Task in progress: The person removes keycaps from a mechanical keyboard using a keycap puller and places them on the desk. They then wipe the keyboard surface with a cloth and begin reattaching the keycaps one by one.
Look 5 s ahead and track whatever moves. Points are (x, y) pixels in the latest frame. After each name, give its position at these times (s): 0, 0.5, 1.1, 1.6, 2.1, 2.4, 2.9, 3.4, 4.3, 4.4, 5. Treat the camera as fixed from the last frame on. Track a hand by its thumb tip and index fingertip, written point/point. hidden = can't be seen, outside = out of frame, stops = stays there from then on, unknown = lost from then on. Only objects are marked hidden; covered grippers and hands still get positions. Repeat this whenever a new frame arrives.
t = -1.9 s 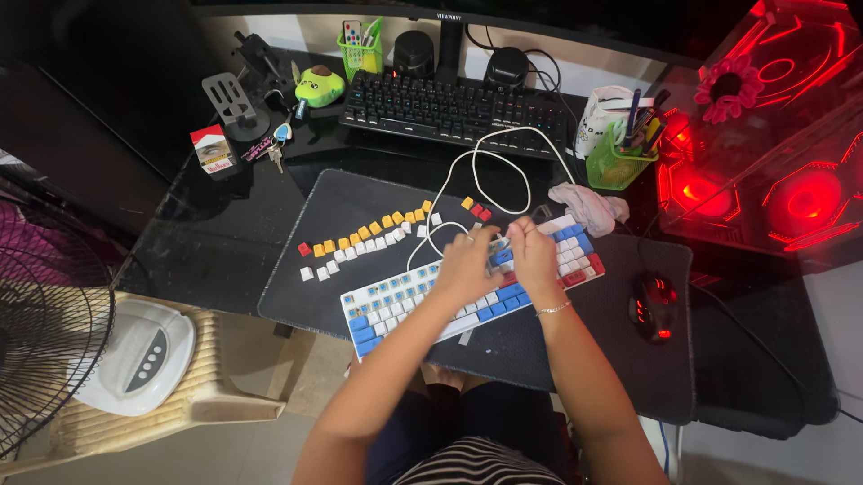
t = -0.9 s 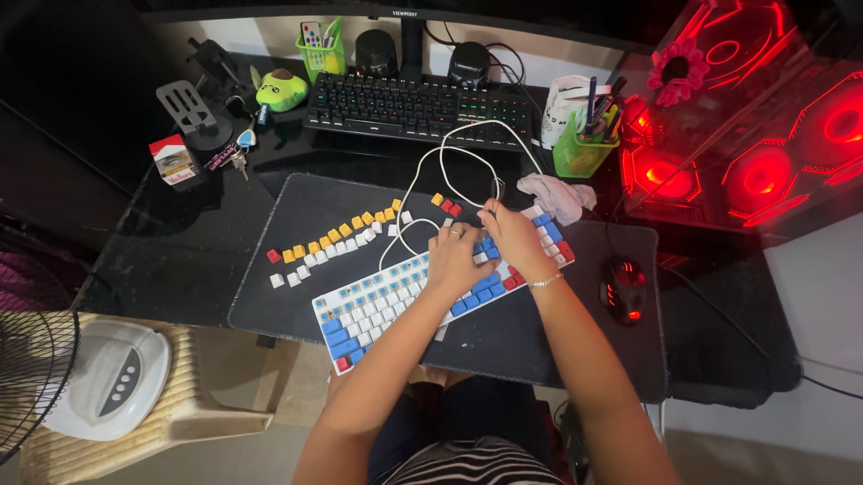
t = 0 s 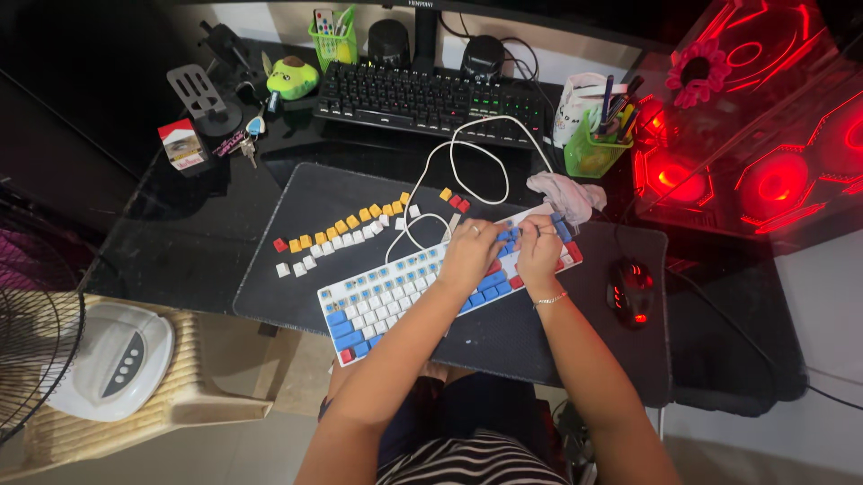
wire keycap puller: (537, 229) (549, 219) (547, 217) (545, 217) (546, 217) (542, 216) (543, 216) (545, 216) (514, 197) (523, 216) (542, 233)
blue keycap: (507, 236) (440, 203) (436, 205) (435, 203) hidden hidden hidden hidden (426, 206) stops
left hand: (504, 244)/(505, 228) (439, 205)/(441, 196) (437, 212)/(435, 201) (437, 209)/(436, 197) (444, 196)/(454, 197) (432, 192)/(441, 184) (441, 195)/(445, 189) (460, 201)/(465, 197) (511, 258)/(500, 226) (511, 256)/(500, 229) (513, 242)/(511, 228)
right hand: (528, 221)/(523, 226) (530, 219)/(528, 222) (525, 220)/(524, 223) (521, 218)/(519, 223) (519, 220)/(517, 225) (515, 220)/(514, 222) (517, 220)/(516, 223) (522, 217)/(521, 220) (500, 211)/(505, 208) (507, 216)/(511, 215) (530, 225)/(527, 228)

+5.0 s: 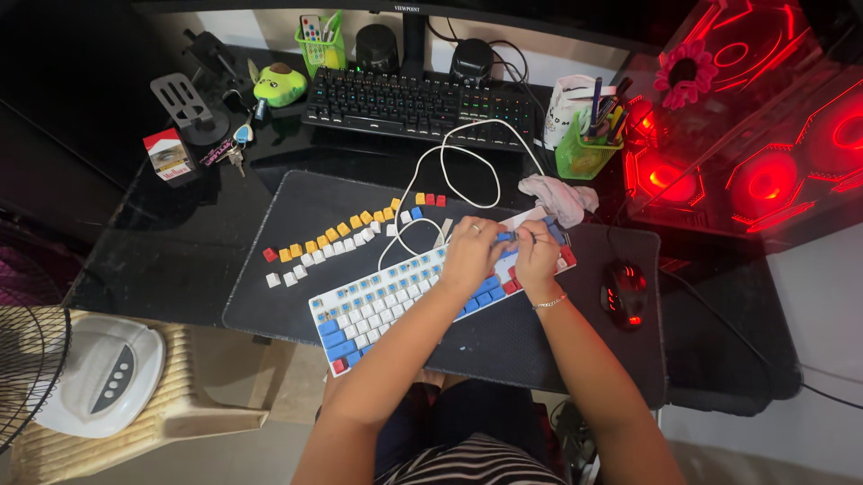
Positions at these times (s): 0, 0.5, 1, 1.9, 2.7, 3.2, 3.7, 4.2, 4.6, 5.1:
wire keycap puller: (534, 234) (545, 220) (541, 220) (531, 211) (530, 221) (543, 225) (552, 219) (564, 207) (537, 200) (532, 211)
blue keycap: (506, 237) (473, 210) (426, 209) hidden (425, 205) stops
blue keycap: hidden hidden hidden hidden hidden (517, 231) (456, 212) (445, 213) (436, 213) (436, 213)
left hand: (505, 245)/(502, 231) (469, 216)/(474, 202) (422, 212)/(426, 202) (472, 229)/(473, 208) (510, 244)/(505, 234) (514, 238)/(516, 223) (452, 217)/(456, 202) (436, 216)/(436, 203) (502, 247)/(499, 217) (522, 246)/(514, 229)
right hand: (522, 227)/(518, 230) (529, 218)/(525, 221) (522, 219)/(521, 223) (513, 208)/(517, 212) (513, 218)/(518, 220) (527, 219)/(524, 223) (537, 215)/(535, 215) (556, 205)/(553, 208) (525, 200)/(526, 201) (519, 209)/(524, 211)

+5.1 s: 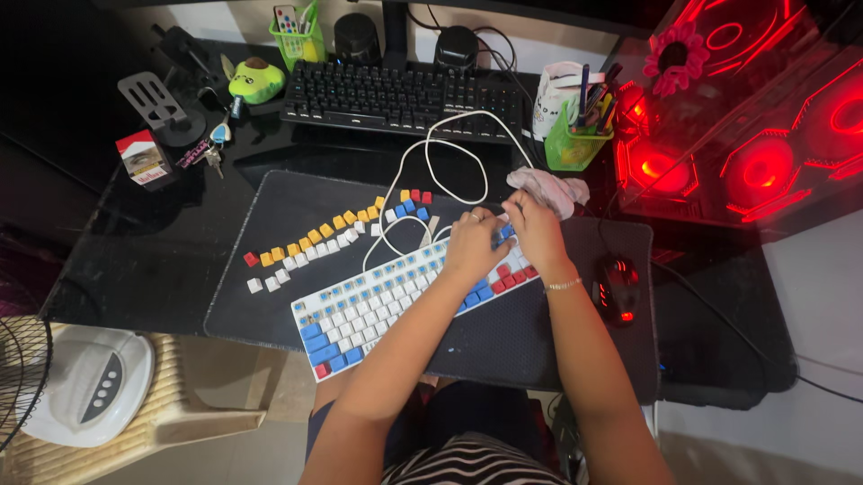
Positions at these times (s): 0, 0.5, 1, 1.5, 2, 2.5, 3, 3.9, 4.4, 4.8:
wire keycap puller: (520, 207) (558, 223) (542, 220) (551, 211) (556, 199) (537, 199) (537, 205) (571, 205) (568, 206) (572, 200)
blue keycap: hidden (519, 226) (499, 222) (444, 214) stops
blue keycap: hidden hidden hidden hidden hidden hidden (517, 224) (524, 215) (453, 213) (444, 213)
left hand: (511, 244)/(502, 227) (519, 235)/(513, 221) (501, 229)/(494, 220) (441, 223)/(439, 213) (466, 223)/(466, 194) (521, 248)/(513, 210) (520, 235)/(515, 222) (523, 224)/(523, 202) (454, 218)/(457, 207) (452, 218)/(449, 200)
right hand: (507, 206)/(513, 208) (537, 216)/(531, 221) (522, 210)/(521, 212) (533, 205)/(530, 207) (543, 198)/(539, 202) (524, 193)/(521, 187) (520, 205)/(521, 209) (551, 200)/(545, 203) (545, 203)/(542, 207) (551, 197)/(548, 200)

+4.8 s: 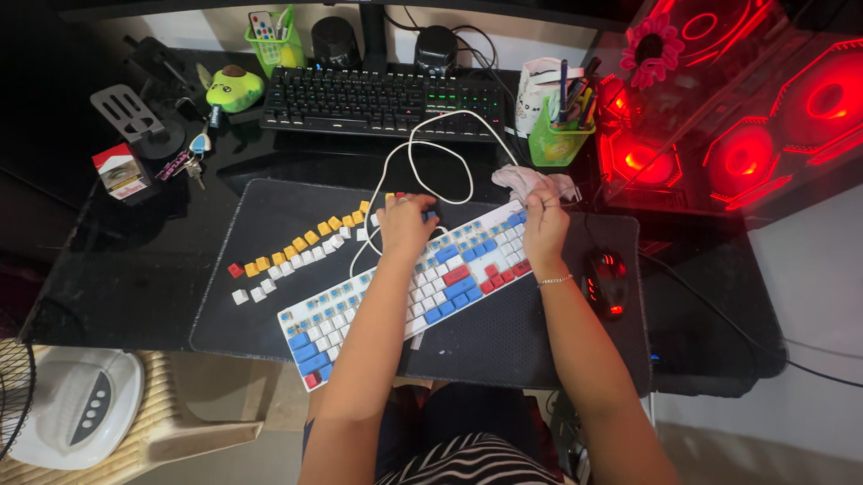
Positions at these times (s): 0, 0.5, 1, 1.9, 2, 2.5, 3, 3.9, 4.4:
wire keycap puller: (553, 198) (530, 199) (516, 188) (559, 207) (558, 205) (561, 200) (569, 198) (540, 198) (524, 190)
blue keycap: hidden hidden (508, 220) (522, 216) (521, 215) (451, 204) (442, 216) stops
left hand: (435, 220)/(431, 202) (515, 235)/(504, 201) (511, 237)/(505, 216) (521, 225)/(521, 209) (518, 224)/(521, 207) (451, 209)/(453, 199) (445, 220)/(445, 207) (522, 231)/(520, 199) (521, 232)/(518, 210)
right hand: (532, 196)/(529, 198) (522, 194)/(522, 195) (503, 189)/(503, 182) (541, 199)/(534, 203) (536, 199)/(530, 205) (539, 197)/(536, 200) (549, 195)/(540, 198) (531, 185)/(530, 187) (521, 183)/(516, 177)

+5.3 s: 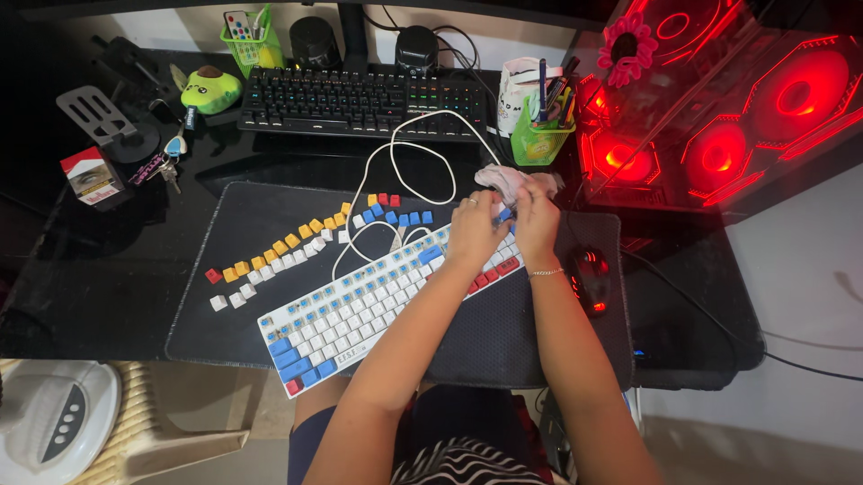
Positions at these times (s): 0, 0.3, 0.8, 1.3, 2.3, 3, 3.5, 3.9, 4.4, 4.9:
wire keycap puller: (531, 197) (510, 188) (523, 198) (557, 201) (518, 209) (504, 335) stops
pale pink cloth: (516, 182) (516, 182) (516, 182) (516, 182) (516, 182) (516, 182) (500, 188) (448, 214) (343, 264) (298, 282)
blue keycap: hidden hidden hidden (515, 209) (442, 213) stops
left hand: (509, 224)/(497, 201) (507, 223)/(501, 205) (510, 216)/(500, 206) (518, 219)/(518, 197) (444, 220)/(445, 205) (495, 332)/(497, 308) (426, 332)/(423, 305) (348, 325)/(341, 302) (230, 310)/(216, 293) (227, 305)/(216, 293)
right hand: (521, 189)/(523, 180) (498, 180)/(495, 178) (511, 191)/(513, 189) (535, 194)/(528, 197) (501, 203)/(502, 202) (507, 292)/(512, 274) (500, 201)/(512, 180) (475, 204)/(470, 194) (367, 246)/(353, 236) (325, 256)/(291, 252)

